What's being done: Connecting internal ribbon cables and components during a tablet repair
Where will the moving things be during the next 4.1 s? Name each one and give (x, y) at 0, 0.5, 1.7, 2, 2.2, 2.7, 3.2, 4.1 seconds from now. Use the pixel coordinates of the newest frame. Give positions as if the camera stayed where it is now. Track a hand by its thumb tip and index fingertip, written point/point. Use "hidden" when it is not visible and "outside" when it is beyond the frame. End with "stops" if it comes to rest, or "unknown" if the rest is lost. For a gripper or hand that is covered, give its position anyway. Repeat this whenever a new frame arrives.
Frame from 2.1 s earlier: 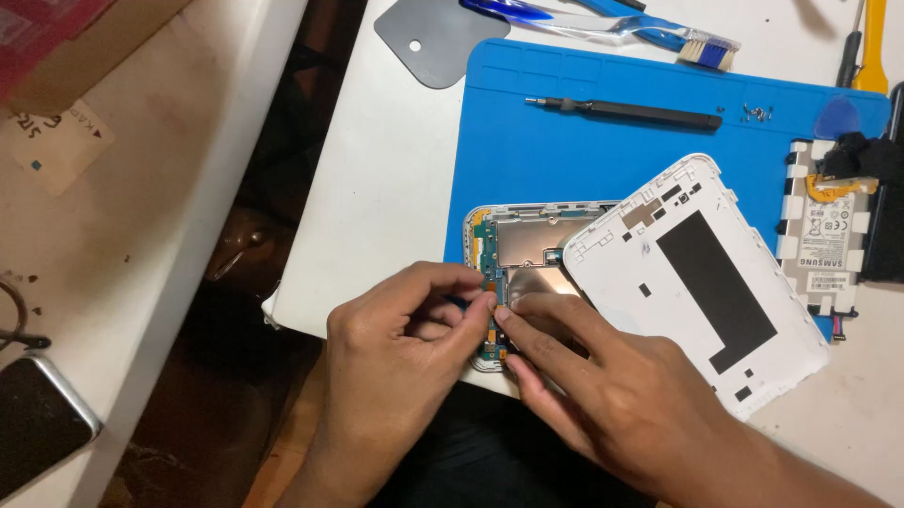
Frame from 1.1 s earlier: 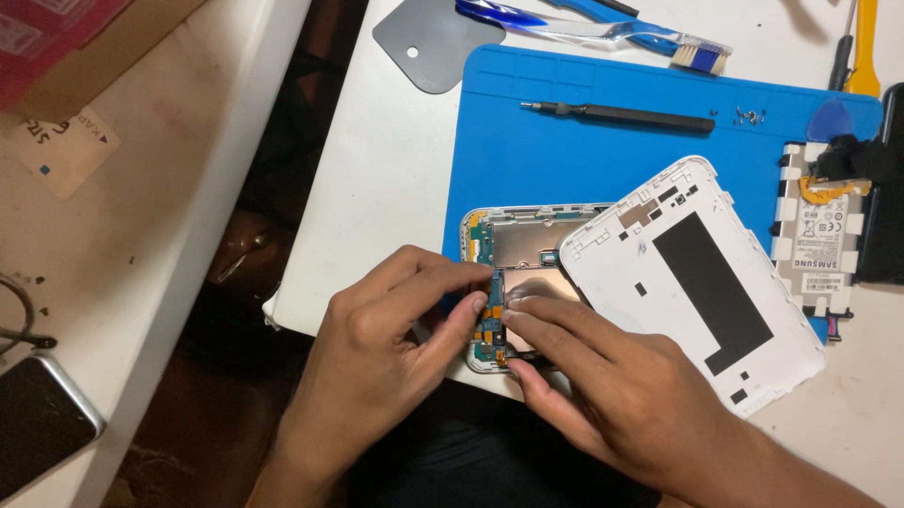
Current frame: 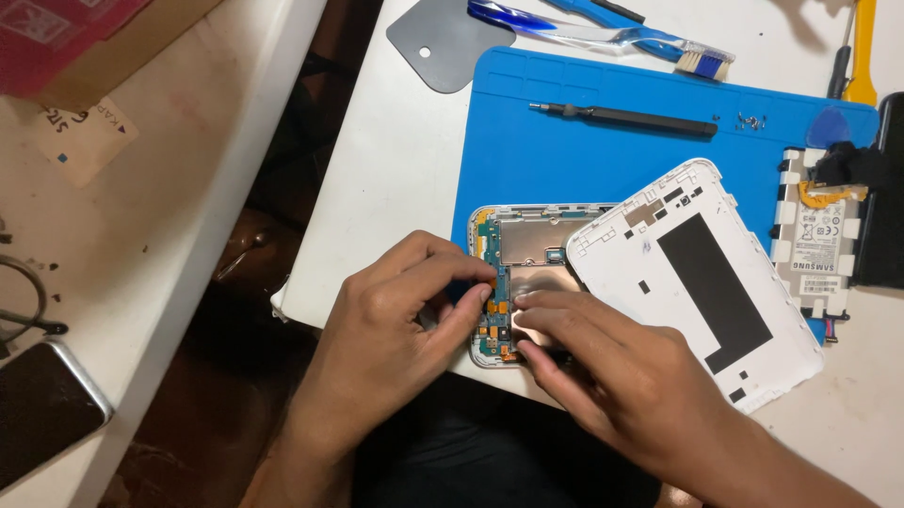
left hand: (482, 292)/(492, 273) (467, 281)/(479, 265) (477, 312)/(485, 279) (469, 302)/(477, 303) (475, 305)/(478, 304) (484, 305)/(492, 274) (489, 309)/(500, 285) (497, 309)/(507, 283)
right hand: (525, 358)/(519, 322) (493, 332)/(496, 304) (502, 340)/(497, 313) (500, 344)/(494, 322) (492, 344)/(492, 319) (498, 344)/(498, 310) (497, 339)/(497, 308) (505, 320)/(507, 317)

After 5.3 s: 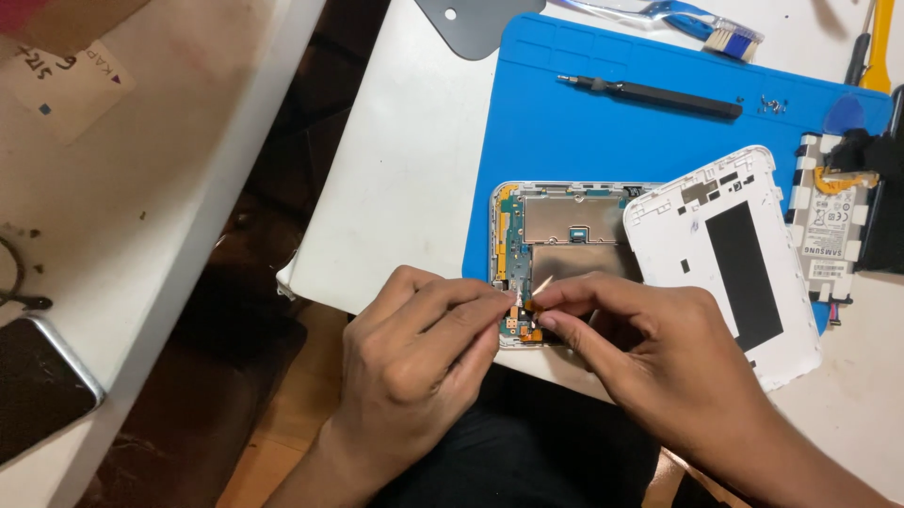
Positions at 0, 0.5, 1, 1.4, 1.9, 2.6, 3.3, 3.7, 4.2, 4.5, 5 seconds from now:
white tablet back cover: (723, 267) (734, 272) (738, 283) stops
left hand: (501, 303)/(508, 294) (504, 303)/(518, 281) (499, 299)/(515, 275) (508, 307)/(523, 275) (498, 297)/(515, 275) (512, 301)/(524, 281) (513, 308)/(524, 283) (485, 288)/(525, 282) (509, 298)/(528, 280) (517, 296)/(515, 289) (505, 291)/(515, 282)
right hand: (547, 328)/(534, 302) (549, 294)/(539, 282) (545, 299)/(533, 285) (547, 297)/(532, 284) (549, 300)/(537, 285) (539, 302)/(530, 286) (547, 305)/(533, 289) (541, 320)/(528, 284) (547, 331)/(527, 291) (542, 342)/(554, 331) (527, 350)/(529, 328)

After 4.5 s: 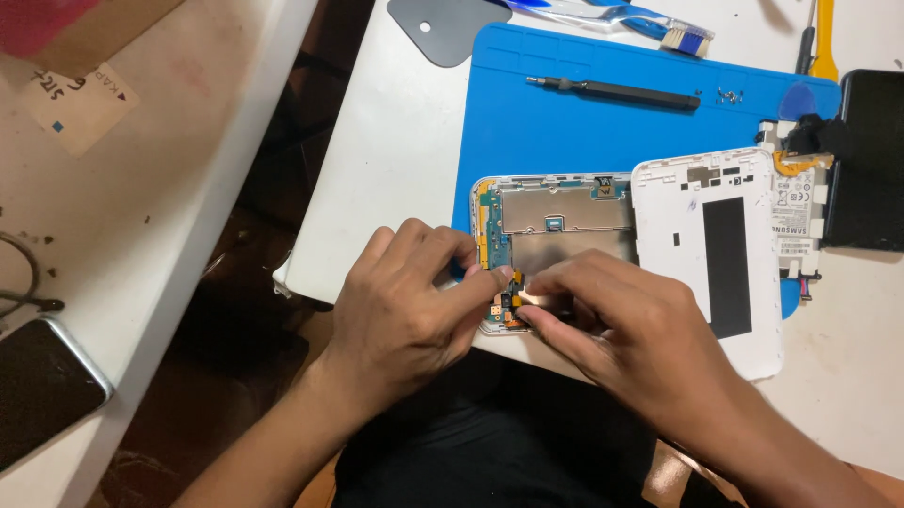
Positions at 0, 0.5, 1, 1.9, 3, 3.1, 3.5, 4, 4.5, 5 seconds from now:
left hand: (500, 278)/(499, 272) (490, 275)/(498, 264) (483, 273)/(498, 261) (486, 276)/(498, 261) (488, 278)/(513, 265) (452, 269)/(518, 264) (459, 251)/(489, 224) (576, 191)/(558, 183) (603, 153)/(601, 165) (646, 153)/(652, 144)
right hand: (526, 320)/(537, 309) (511, 327)/(511, 306) (516, 323)/(512, 303) (559, 309)/(515, 299) (569, 320)/(556, 295) (568, 323)/(553, 300) (720, 196)/(721, 179) outside (826, 181)/(831, 145) (778, 157)/(842, 104)

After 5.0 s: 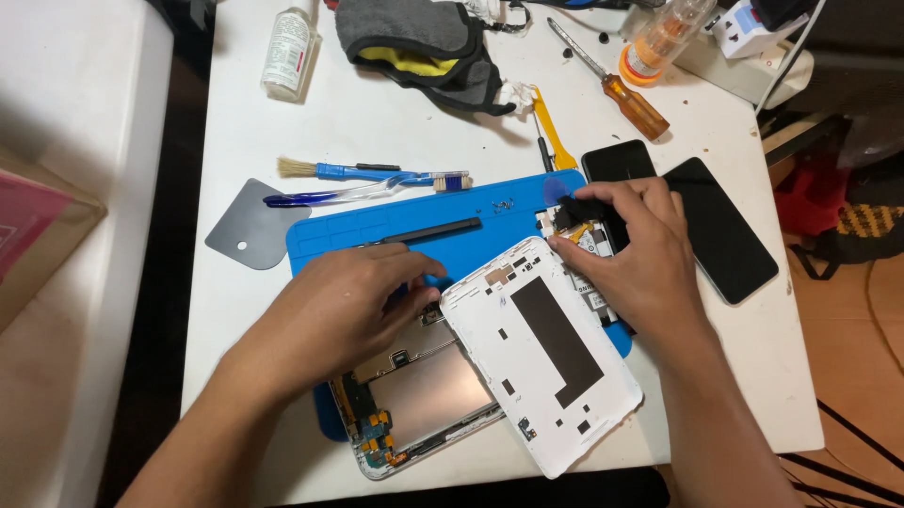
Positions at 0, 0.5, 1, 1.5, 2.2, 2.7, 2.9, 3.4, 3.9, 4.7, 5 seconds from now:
white tablet back cover: (541, 356) (541, 356) (541, 356) (541, 356) (541, 356) (541, 356) (541, 356) (540, 363) (565, 366) (581, 369) (587, 363)
small black speaker module with orange connector: (589, 209) (591, 210) (592, 204) (591, 203) (592, 209) (487, 299) (457, 295) (401, 258) (403, 263) (395, 256) (389, 249)
black precision screwdriver: (420, 234) (420, 234) (420, 234) (420, 234) (405, 252) (434, 255) stops
left hand: (434, 298)/(443, 283) (435, 296)/(449, 282) (426, 287)/(439, 272) (398, 262)/(409, 230) (398, 266)/(404, 246) (473, 317)/(483, 286) (449, 298)/(459, 276) (392, 252)/(406, 237) (393, 276)/(406, 230) (385, 266)/(407, 224) (379, 261)/(403, 229)
right hand: (556, 244)/(577, 196) (579, 230)/(584, 183) (633, 197)/(624, 188) (610, 220)/(604, 195) (601, 213)/(610, 195) (513, 311)/(525, 294) (497, 316)/(505, 293) (456, 369)/(444, 310) (481, 326)/(470, 273) (495, 311)/(484, 277) (510, 291)/(498, 263)

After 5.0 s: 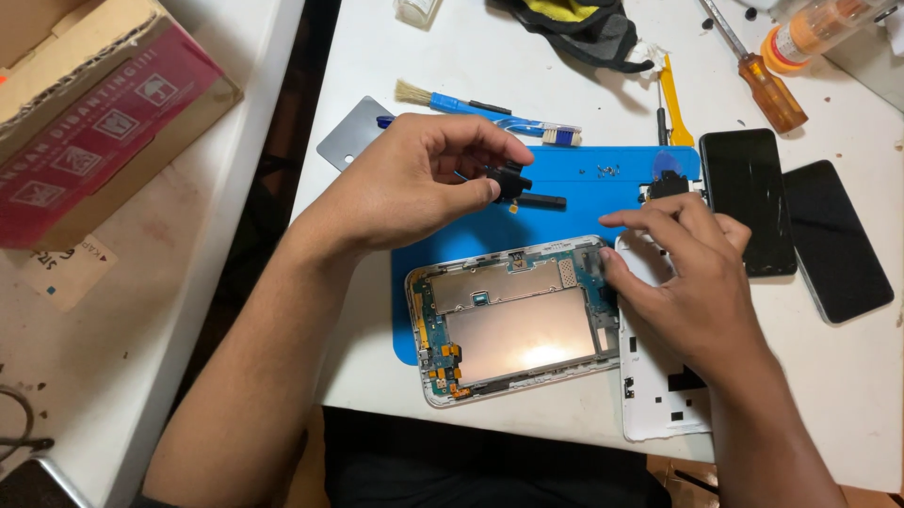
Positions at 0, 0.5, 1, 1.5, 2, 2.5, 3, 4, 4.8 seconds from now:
white tablet back cover: (670, 346) (687, 324) (711, 319) (726, 318) (725, 316) (742, 316) stops
small black speaker module with orange connector: (508, 183) (503, 188) (516, 243) (511, 211) (509, 206) (511, 273) (451, 426) (471, 411) (373, 247)
left hand: (497, 193)/(533, 163) (501, 196)/(526, 166) (497, 238)/(507, 239) (517, 226)/(515, 204) (509, 220)/(507, 201) (501, 273)/(517, 257) (440, 436)/(433, 415) (477, 456)/(467, 382) (370, 268)/(357, 232)
right hand: (606, 256)/(602, 225) (628, 242)/(637, 207) (665, 225)/(679, 197) (696, 217)/(717, 187) (700, 205)/(721, 180) (693, 250)/(706, 225) (475, 475)/(476, 403) (497, 428)/(495, 411) (509, 433)/(515, 399)

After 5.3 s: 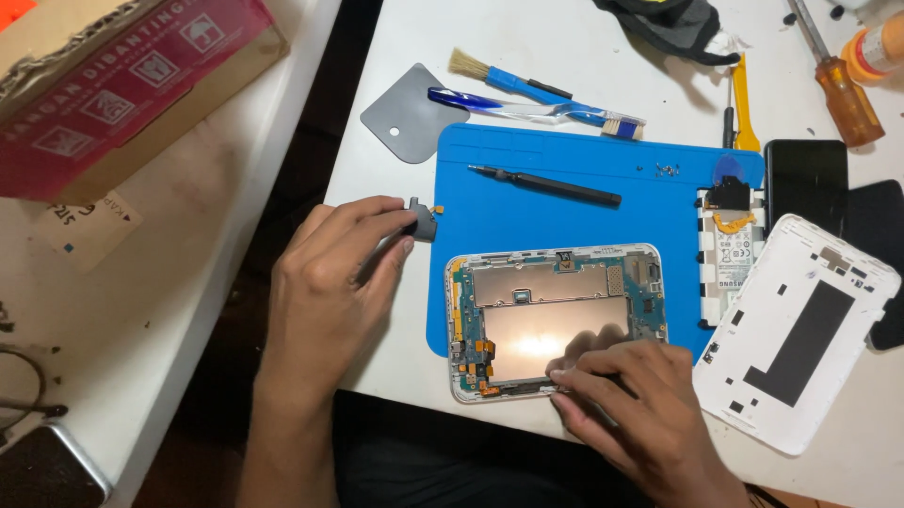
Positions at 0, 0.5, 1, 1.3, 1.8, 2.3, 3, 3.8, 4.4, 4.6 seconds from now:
small black speaker module with orange connector: (421, 220) (429, 220) (448, 254) (468, 285) (491, 276) (496, 277) (470, 262) (486, 281) (488, 254) (486, 248)
opened tablet with exposed circuit board: (557, 323) (548, 304) (585, 321) (586, 329) stops
left hand: (407, 239)/(413, 211) (412, 239)/(420, 213) (437, 275)/(441, 226) (458, 309)/(461, 249) (470, 287)/(486, 240) (491, 304)/(499, 261) (456, 263)/(462, 232) (466, 292)/(485, 282) (451, 277)/(478, 263) (478, 269)/(478, 263)
right hand: (559, 410)/(559, 372) (529, 382)/(534, 353) (575, 398)/(575, 374) (565, 422)/(577, 383) (566, 417)/(577, 383) stops

